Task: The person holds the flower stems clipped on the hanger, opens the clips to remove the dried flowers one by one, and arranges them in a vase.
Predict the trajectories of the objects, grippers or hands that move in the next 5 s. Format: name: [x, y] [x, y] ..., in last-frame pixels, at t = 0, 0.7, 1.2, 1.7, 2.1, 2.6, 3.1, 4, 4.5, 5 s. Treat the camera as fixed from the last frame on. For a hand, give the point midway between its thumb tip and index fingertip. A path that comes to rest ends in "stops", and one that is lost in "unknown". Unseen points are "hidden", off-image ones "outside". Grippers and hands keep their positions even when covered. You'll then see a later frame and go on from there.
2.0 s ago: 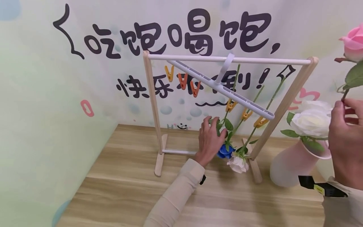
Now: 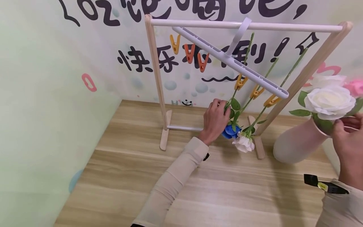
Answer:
bright pink rose: [355, 90] [357, 98] stops
red rose: hidden hidden hidden hidden [226, 128] [216, 132] [202, 129] [178, 124] [180, 119] [182, 116]
left hand: [228, 106] [229, 106] [229, 106] [228, 107] [228, 107] [219, 111] [207, 122] [196, 127] [197, 128] [200, 124]
right hand: [346, 115] [293, 101] [242, 87] [239, 79] [241, 80] [241, 78] [241, 80] [205, 126] [207, 133] [206, 133]

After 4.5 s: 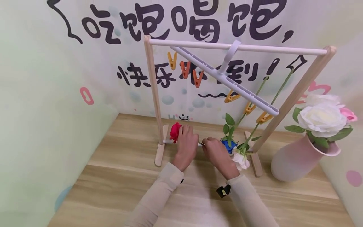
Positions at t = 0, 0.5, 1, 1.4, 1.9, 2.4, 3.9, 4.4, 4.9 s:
red rose: [176, 132] [179, 129] [183, 123] [197, 115] [218, 107] [248, 97] outside outside outside
left hand: [194, 141] [196, 137] [201, 134] [203, 129] [208, 126] [227, 126] [229, 123] [230, 129] [231, 130]
right hand: [204, 146] [202, 146] [206, 144] [214, 138] [232, 135] [256, 128] [361, 104] [349, 119] [344, 138]

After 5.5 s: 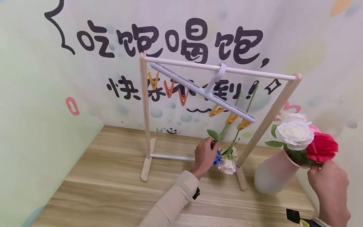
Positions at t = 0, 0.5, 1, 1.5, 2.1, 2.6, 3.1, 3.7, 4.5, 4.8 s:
blue rose: [217, 157] [218, 158] [218, 158] [219, 159] [219, 161] [196, 170] [168, 162] [166, 149] [175, 141] [177, 141]
yellow clothes clip: [231, 118] [231, 118] [231, 118] [231, 118] [237, 119] [239, 117] [239, 115] [233, 121] stops
left hand: [216, 142] [217, 143] [217, 143] [219, 144] [218, 146] [199, 155] [184, 157] [179, 156] [188, 153] [190, 153]
right hand: [317, 167] [310, 145] [250, 132] [233, 123] [235, 120] [237, 117] [236, 116] [226, 129] [197, 164] [198, 165]

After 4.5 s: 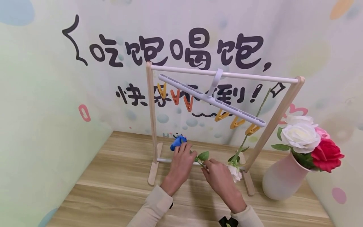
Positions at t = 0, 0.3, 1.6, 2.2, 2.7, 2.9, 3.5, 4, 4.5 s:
blue rose: [180, 144] [182, 143] [208, 133] [252, 118] [328, 102] [346, 102] [342, 103] [330, 119] [328, 129]
left hand: [193, 156] [196, 156] [199, 144] [222, 149] [233, 151] [234, 151] [240, 152] stops
right hand: [202, 168] [204, 168] [228, 160] [259, 152] [306, 140] [323, 136] [321, 136] [310, 149] [307, 159]

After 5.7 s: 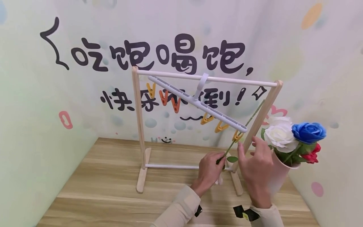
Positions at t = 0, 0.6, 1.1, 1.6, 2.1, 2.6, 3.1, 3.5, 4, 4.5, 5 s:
pale pink rose: [220, 178] [219, 179] [218, 180] [213, 183] [204, 188] [189, 190] [166, 171] [164, 163] [171, 153] [186, 140] [190, 140]
yellow clothes clip: [238, 136] [240, 135] [240, 136] [242, 134] [240, 128] [244, 127] stops
left hand: [225, 155] [226, 156] [226, 157] [220, 160] [212, 165] [200, 168] [186, 166] [184, 163] [193, 162] [192, 155] [148, 145]
right hand: [246, 140] [238, 135] [238, 135] [239, 133] [239, 129] [231, 135] [200, 160] [193, 164] [198, 163] [206, 159] [209, 156]

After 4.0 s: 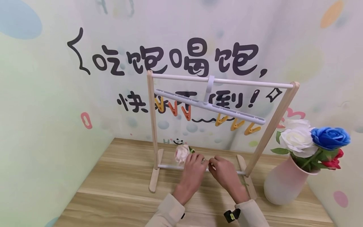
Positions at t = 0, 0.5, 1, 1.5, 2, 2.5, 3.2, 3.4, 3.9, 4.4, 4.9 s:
pale pink rose: [183, 154] [198, 142] [201, 141] [218, 131] [253, 120] [306, 109] outside outside [355, 112] [331, 130] [325, 143]
left hand: [204, 164] [203, 156] [161, 145] [154, 141] stops
right hand: [209, 165] [218, 161] [221, 158] [231, 151] [257, 142] [294, 133] [333, 128] [347, 127] [327, 139] [310, 152] [302, 162]

